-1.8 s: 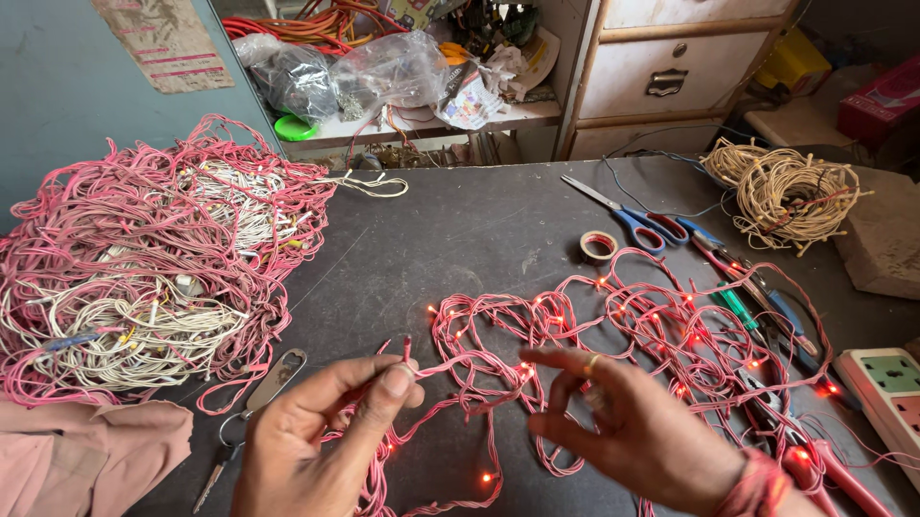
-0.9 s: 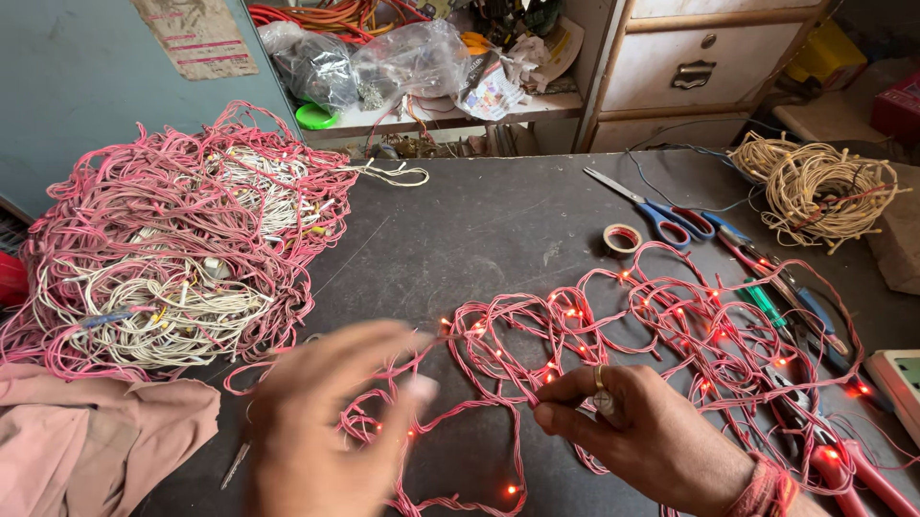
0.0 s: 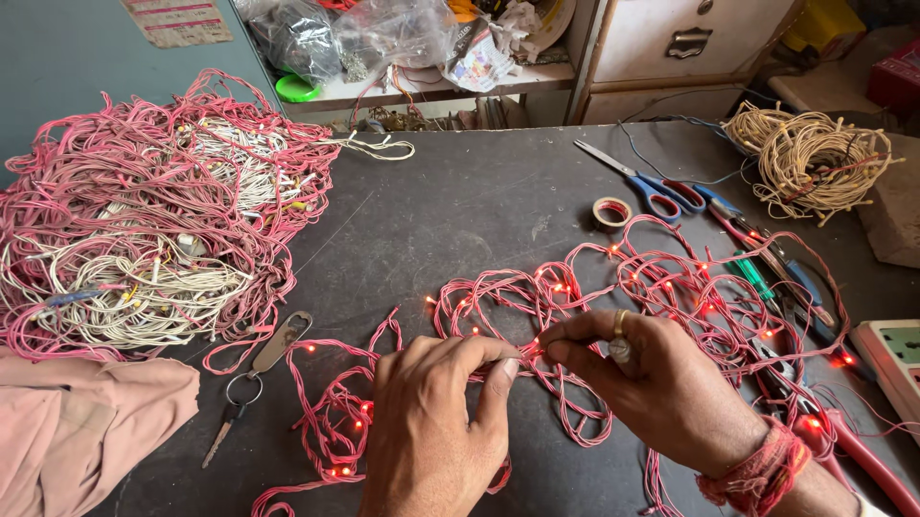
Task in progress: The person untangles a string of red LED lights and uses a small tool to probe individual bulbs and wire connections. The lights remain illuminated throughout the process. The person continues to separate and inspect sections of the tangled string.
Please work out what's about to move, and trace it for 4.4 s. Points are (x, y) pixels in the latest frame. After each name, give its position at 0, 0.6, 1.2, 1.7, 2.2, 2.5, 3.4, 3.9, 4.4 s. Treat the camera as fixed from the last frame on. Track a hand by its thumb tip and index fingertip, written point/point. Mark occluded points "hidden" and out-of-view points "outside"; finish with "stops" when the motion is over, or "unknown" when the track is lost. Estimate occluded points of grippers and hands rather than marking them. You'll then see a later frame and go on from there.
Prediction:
pink string of lit red LED lights: (543, 327) (542, 328) (601, 328) (577, 318) (587, 334) (593, 306) (589, 310) (584, 309) (584, 303)
clear-handled tester screwdriver: (620, 350) (619, 356) (544, 389) (563, 381) (581, 372) (593, 367) (578, 387) (583, 374) (598, 371)
left hand: (511, 366)/(508, 354) (508, 360)/(504, 351) (466, 408)/(482, 397) (236, 375)/(253, 340) (326, 446)/(355, 420) (247, 367)/(259, 347) (464, 384)/(456, 363) (476, 364)/(474, 341) (496, 368)/(497, 344)
right hand: (557, 362)/(547, 349) (567, 379)/(548, 297) (523, 413)/(497, 311) (582, 353)/(594, 330) (484, 418)/(455, 369) (530, 353)/(527, 317) (512, 373)/(511, 346) (511, 364)/(508, 356) (535, 339)/(519, 343)

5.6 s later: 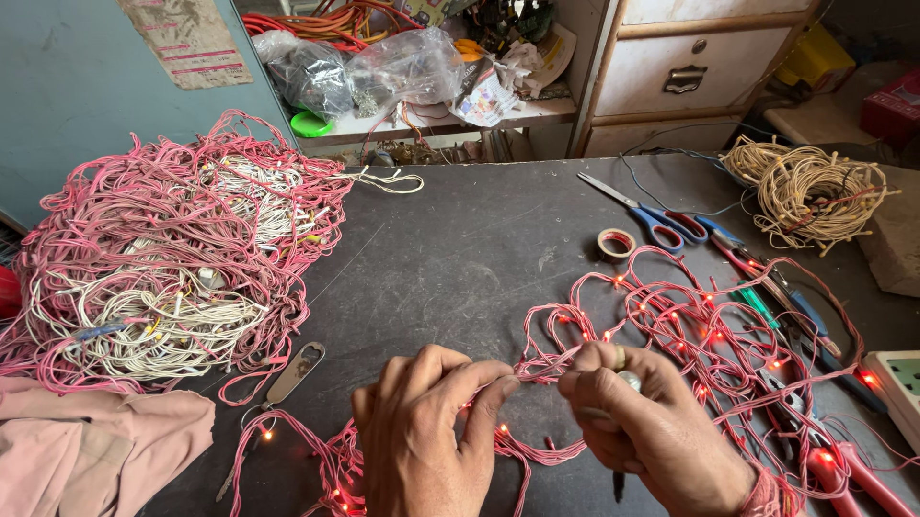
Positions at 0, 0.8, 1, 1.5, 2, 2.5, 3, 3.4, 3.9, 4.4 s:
pink string of lit red LED lights: (582, 337) (576, 356) (564, 361) (555, 358) (556, 359) (553, 358) (557, 359) (572, 359) (578, 364) (571, 332)
clear-handled tester screwdriver: (624, 399) (627, 405) (619, 408) (599, 414) (614, 412) (599, 415) (617, 415) (622, 394) (624, 391) (627, 409)
left hand: (511, 390)/(500, 377) (502, 383)/(497, 359) (492, 387)/(490, 356) (494, 392)/(494, 360) (502, 398)/(495, 363) (502, 399)/(495, 363) (502, 391)/(497, 367) (494, 396)/(502, 366) (509, 385)/(505, 378) (511, 375)/(510, 368)
right hand: (581, 381)/(564, 361) (546, 406)/(562, 396) (542, 420)/(561, 412) (540, 427)/(556, 382) (545, 421)/(562, 421) (541, 419)/(559, 420) (548, 416)/(565, 416) (555, 415)/(564, 408) (555, 397)/(549, 374) (551, 391)/(548, 365)

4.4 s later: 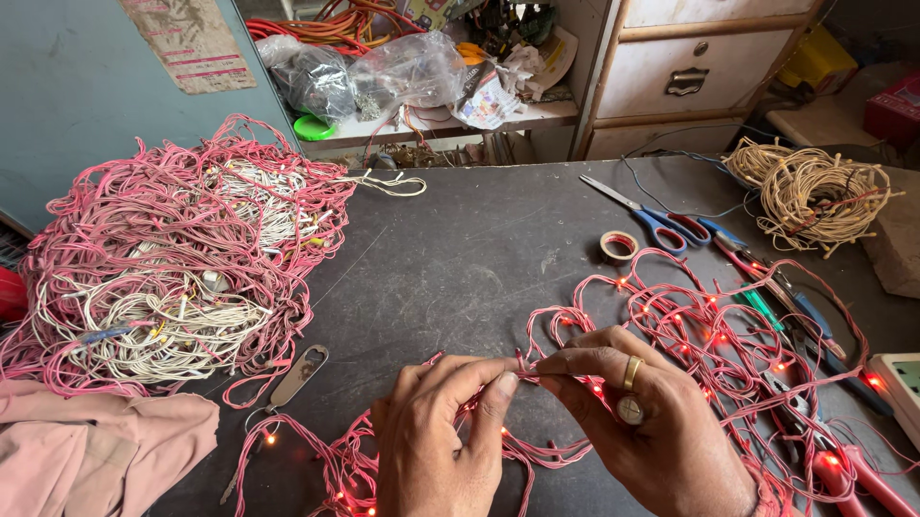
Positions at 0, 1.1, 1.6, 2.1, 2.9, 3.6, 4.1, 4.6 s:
pink string of lit red LED lights: (572, 333) (568, 361) (572, 330) (570, 332) (591, 365) (594, 359) (592, 357) (601, 346)
clear-handled tester screwdriver: (630, 411) (655, 385) (625, 394) (632, 388) (675, 345) (663, 349) stops
left hand: (513, 377)/(511, 370) (534, 390)/(520, 387) (526, 382)/(511, 336) (509, 363)/(503, 360) (533, 369)/(538, 368) (547, 373)/(547, 372) (550, 376)/(549, 377) (559, 383)/(550, 381)
right hand: (553, 393)/(550, 367) (579, 388)/(560, 333) (566, 390)/(551, 371) (566, 384)/(555, 364) (779, 295)/(770, 311) (762, 310)/(753, 319) (763, 310)/(754, 321) (763, 306)/(747, 311)

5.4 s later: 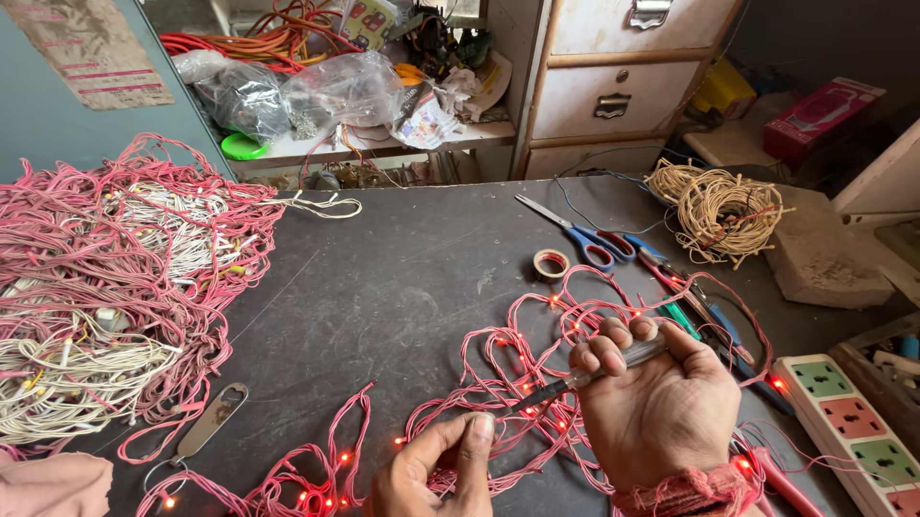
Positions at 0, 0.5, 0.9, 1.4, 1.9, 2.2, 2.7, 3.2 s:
pink string of lit red LED lights: (520, 373) (520, 373) (517, 375) (519, 375) (517, 376) (513, 376) (495, 372) (515, 349)
clear-handled tester screwdriver: (582, 378) (581, 379) (579, 378) (580, 379) (579, 379) (583, 373) (569, 381) (552, 408)
left hand: (490, 417)/(475, 416) (490, 419)/(479, 419) (489, 417)/(476, 417) (492, 419)/(478, 419) (492, 420)/(477, 420) (489, 415)/(480, 415) (453, 401)/(446, 400) (454, 398)/(459, 406)
right hand: (666, 325)/(651, 333) (662, 320)/(647, 332) (661, 322)/(644, 330) (663, 323)/(646, 333) (672, 320)/(649, 332) (672, 317)/(654, 326) (509, 389)/(522, 374) (487, 428)/(493, 401)

